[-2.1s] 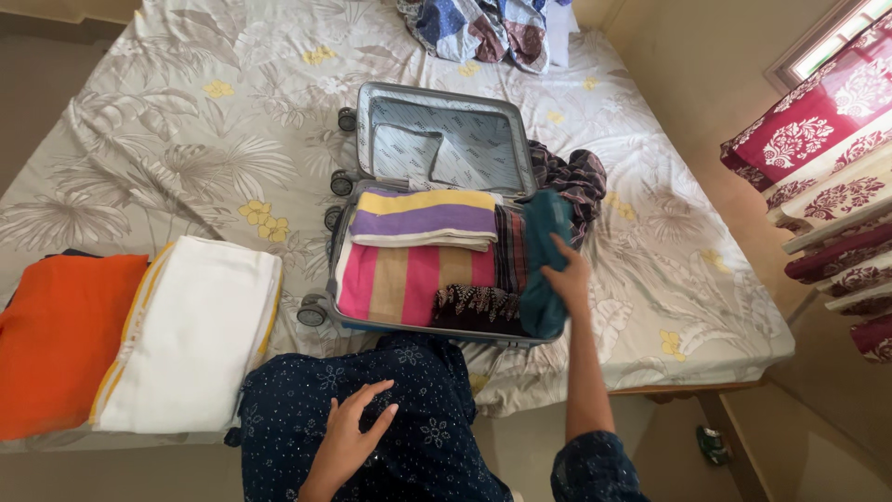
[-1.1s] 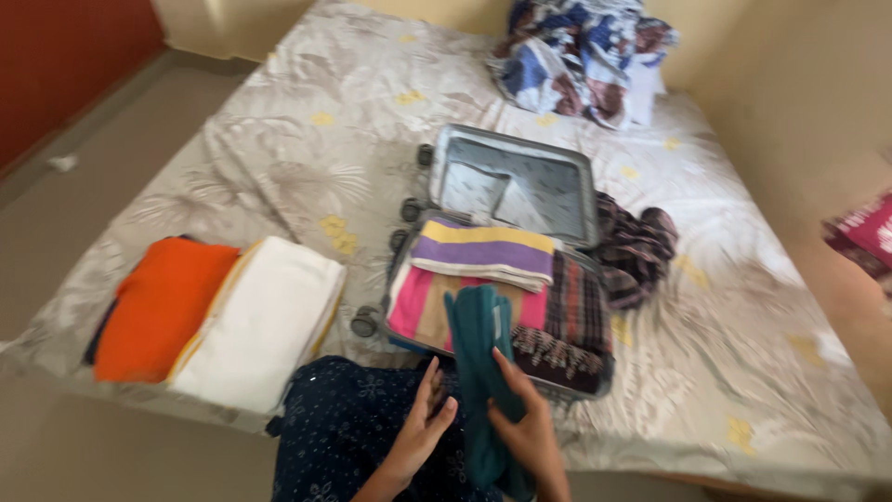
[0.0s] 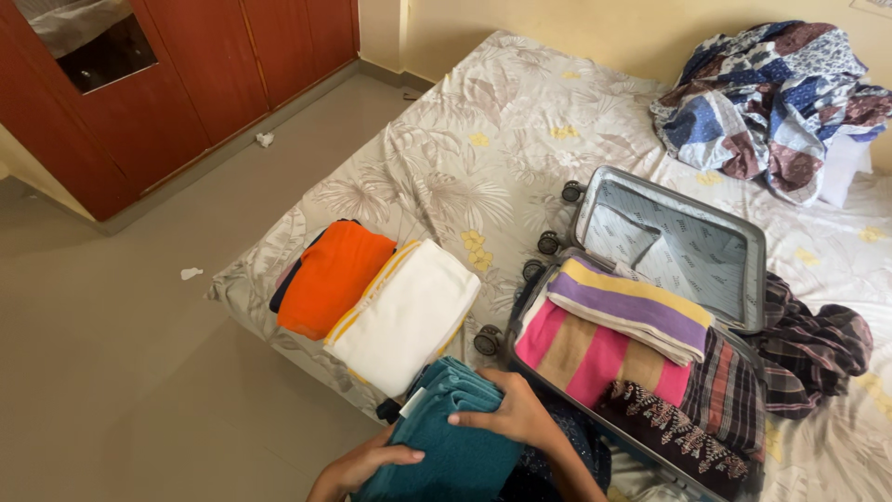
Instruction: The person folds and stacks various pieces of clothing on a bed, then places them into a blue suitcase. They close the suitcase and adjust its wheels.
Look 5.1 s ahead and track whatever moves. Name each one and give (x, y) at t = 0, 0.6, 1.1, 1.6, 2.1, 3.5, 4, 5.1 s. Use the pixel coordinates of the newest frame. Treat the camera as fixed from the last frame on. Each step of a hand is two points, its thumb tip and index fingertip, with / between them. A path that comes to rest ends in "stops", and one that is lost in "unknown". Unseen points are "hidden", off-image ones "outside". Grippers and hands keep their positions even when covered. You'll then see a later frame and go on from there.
teal towel: (446, 439) (387, 323) (363, 280) (400, 309) (397, 301) (387, 306) stops
purple and yellow striped towel: (630, 307) (630, 307) (630, 307) (630, 307) (630, 307) (630, 307) (632, 304) (469, 285)
left hand: (414, 455)/(426, 418) (331, 387)/(339, 378) (335, 319)/(312, 319) (371, 339)/(349, 339) (391, 334)/(344, 336) (413, 345)/(371, 304) (412, 347)/(371, 304) (407, 313)/(410, 304)
right hand: (456, 423)/(462, 391) (429, 264)/(438, 272) (397, 230)/(411, 213) (430, 261)/(437, 247) (430, 258)/(438, 244) (611, 327)/(618, 337) (626, 305)/(628, 309) (499, 297)/(496, 286)

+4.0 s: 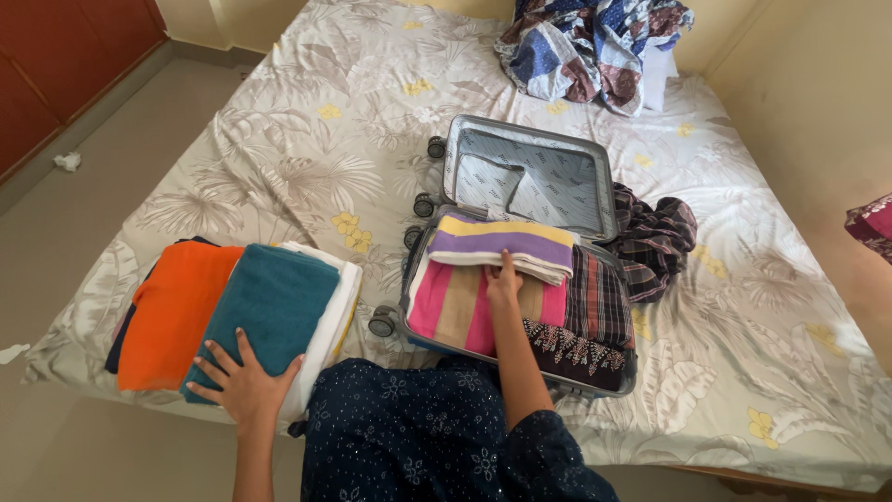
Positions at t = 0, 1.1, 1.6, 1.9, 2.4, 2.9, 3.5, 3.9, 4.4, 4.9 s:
purple and yellow striped towel: (502, 247) (315, 286) (256, 319) (267, 311) (260, 315) (241, 318) stops
pink and tan striped towel: (477, 304) (477, 304) (477, 304) (477, 304) (477, 304) (477, 304) (477, 304) (486, 294) (480, 291) (471, 253)
left hand: (300, 360)/(236, 331) (265, 335)/(272, 321) (225, 358)/(183, 360) (238, 336)/(172, 319) (312, 344)/(253, 307) (306, 340)/(244, 307) (303, 339)/(239, 313) (300, 343)/(238, 317) (303, 344)/(245, 320) (342, 340)/(341, 321)
right hand: (504, 246)/(508, 249) (365, 283)/(363, 271) (311, 309)/(312, 300) (314, 305)/(330, 290) (264, 330)/(263, 285) (353, 304)/(353, 278) (539, 290)/(562, 295) (535, 288)/(544, 298) (514, 273)/(521, 273) (474, 194)/(481, 189)

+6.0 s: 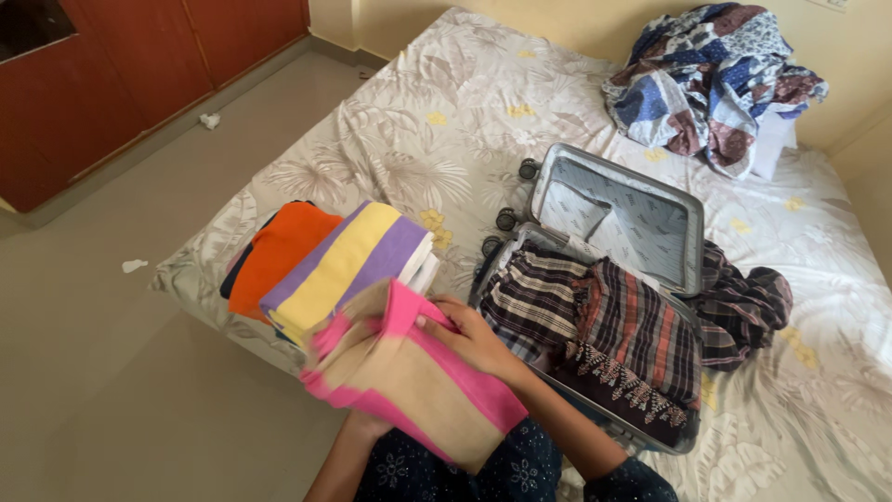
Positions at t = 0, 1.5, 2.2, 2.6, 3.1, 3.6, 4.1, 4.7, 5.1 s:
pink and tan striped towel: (411, 374) (428, 430) (356, 254) (370, 259) (336, 272) stops
blue suitcase: (602, 276) (602, 276) (602, 276) (602, 276) (602, 276) (597, 270) (601, 240) (603, 211) (604, 209)
dark red plaid cloth: (637, 332) (637, 332) (637, 332) (637, 332) (637, 332) (637, 332) (637, 332) (637, 332) (648, 244)
left hand: (376, 357)/(405, 341) (400, 387)/(401, 386) (331, 261)/(315, 246) (346, 260)/(320, 239) (362, 280)/(332, 238) (488, 346)/(475, 349) (497, 303)/(485, 304) (510, 267)/(504, 273) (511, 266)/(502, 274)
right hand: (421, 328)/(414, 311) (449, 447)/(459, 397) (421, 188)/(413, 191) (409, 214)/(429, 217) (537, 303)/(556, 298) (637, 425)/(648, 428) (627, 366)/(631, 374) (627, 301)/(674, 316) (579, 259)/(620, 248)

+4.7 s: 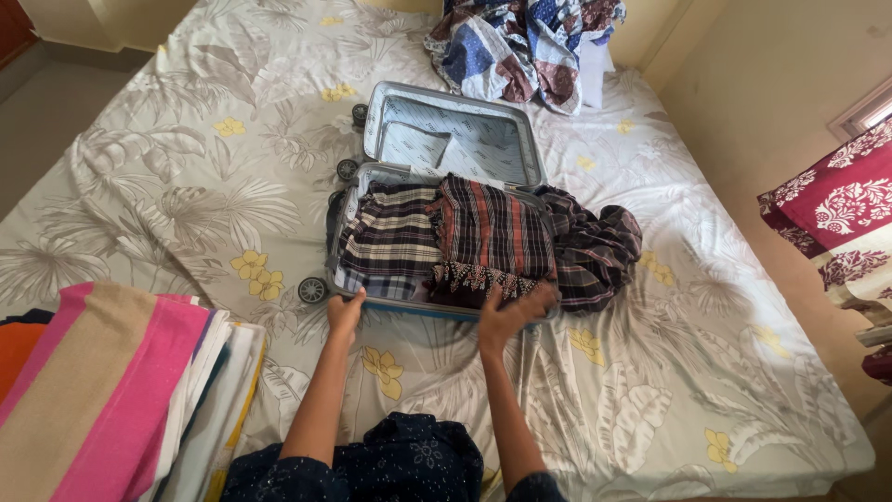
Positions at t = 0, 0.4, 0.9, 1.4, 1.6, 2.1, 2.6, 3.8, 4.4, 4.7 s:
dark red plaid cloth: (492, 230) (496, 224) (501, 190) (433, 199) (388, 344) (386, 368) (397, 373) stops
black and cream plaid cloth: (389, 237) (389, 237) (389, 237) (389, 237) (389, 237) (389, 237) (389, 237) (405, 206) (346, 181) (365, 325)
left hand: (365, 287)/(362, 295) (365, 285)/(360, 295) (366, 286)/(360, 297) (295, 318)/(334, 313) (303, 358)/(313, 340) (405, 377)/(388, 334) (413, 399)/(391, 344) (417, 402)/(390, 348) (421, 334)/(397, 324) (336, 332)/(360, 338)
right hand: (496, 287)/(545, 288) (441, 248)/(480, 223) (514, 173)/(524, 179) (505, 223)/(502, 214) (457, 340)/(448, 330) (434, 407)/(434, 397) (477, 247)/(485, 250) (435, 169)/(448, 176) (440, 161)/(432, 153) (445, 307)/(447, 304)

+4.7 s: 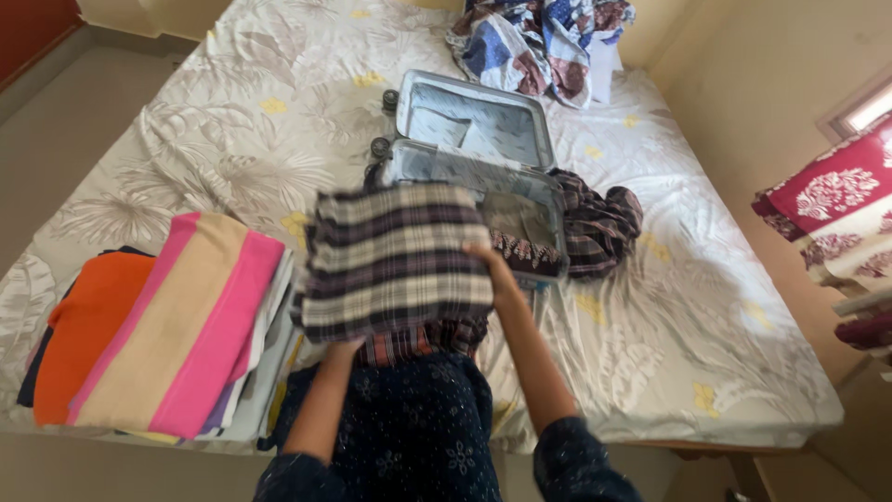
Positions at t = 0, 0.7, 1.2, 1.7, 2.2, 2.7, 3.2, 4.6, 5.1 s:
black and cream plaid cloth: (397, 261) (415, 309) (407, 312) stops
dark maroon fringed cloth: (525, 255) (525, 255) (525, 255) (494, 238) (517, 234) (541, 314) (520, 340) stops
olive camouflage garment: (519, 220) (519, 220) (519, 220) (519, 220) (519, 220) (519, 220) (519, 220) (514, 207) (509, 205)
left hand: (364, 277)/(382, 288) (364, 335)/(341, 302) (433, 341)/(421, 299) stops
right hand: (464, 251)/(463, 253) (455, 325)/(481, 313) (486, 263)/(494, 241) (487, 260)/(485, 226) (525, 236)/(525, 211) (553, 308)/(554, 302) (550, 330)/(570, 314) (524, 194)/(529, 209) (518, 195)/(534, 197)

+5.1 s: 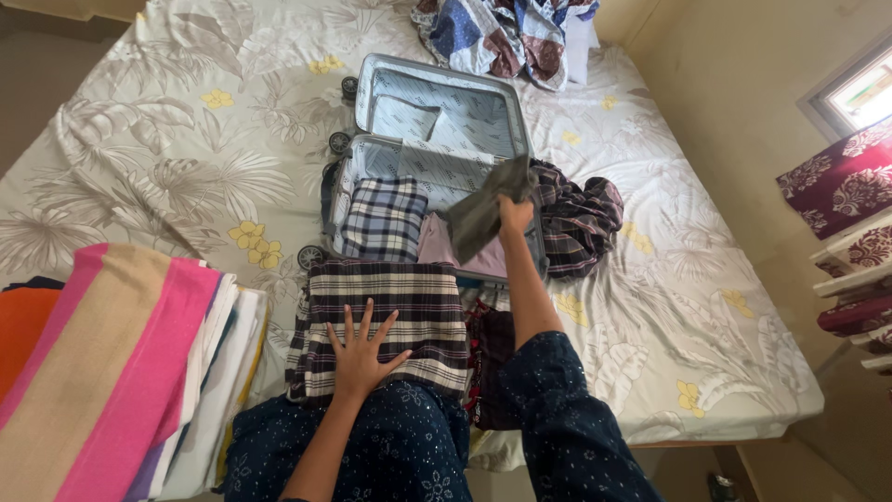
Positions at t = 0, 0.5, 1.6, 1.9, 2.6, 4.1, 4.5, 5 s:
olive camouflage garment: (488, 206) (419, 211) (381, 322) stops
light pink garment: (457, 248) (457, 248) (457, 248) (452, 220) (446, 177) (384, 323) (384, 323) hidden
blue and white checked garment: (383, 219) (383, 219) (383, 219) (383, 219) (383, 219) (385, 209) (392, 172) (375, 328)
left hand: (411, 356)/(395, 313) (348, 313)/(352, 294) (408, 336)/(386, 297) (406, 333)/(385, 295) (404, 330)/(384, 297) (412, 331)/(396, 286) (410, 339)/(392, 293) (400, 394)/(385, 377)
right hand: (499, 193)/(516, 194) (474, 188)/(470, 175) (478, 244)/(510, 252) (457, 252)/(486, 261) (485, 174)/(483, 179) (394, 201)/(412, 216) (422, 169)/(435, 152) (388, 307)/(380, 298)

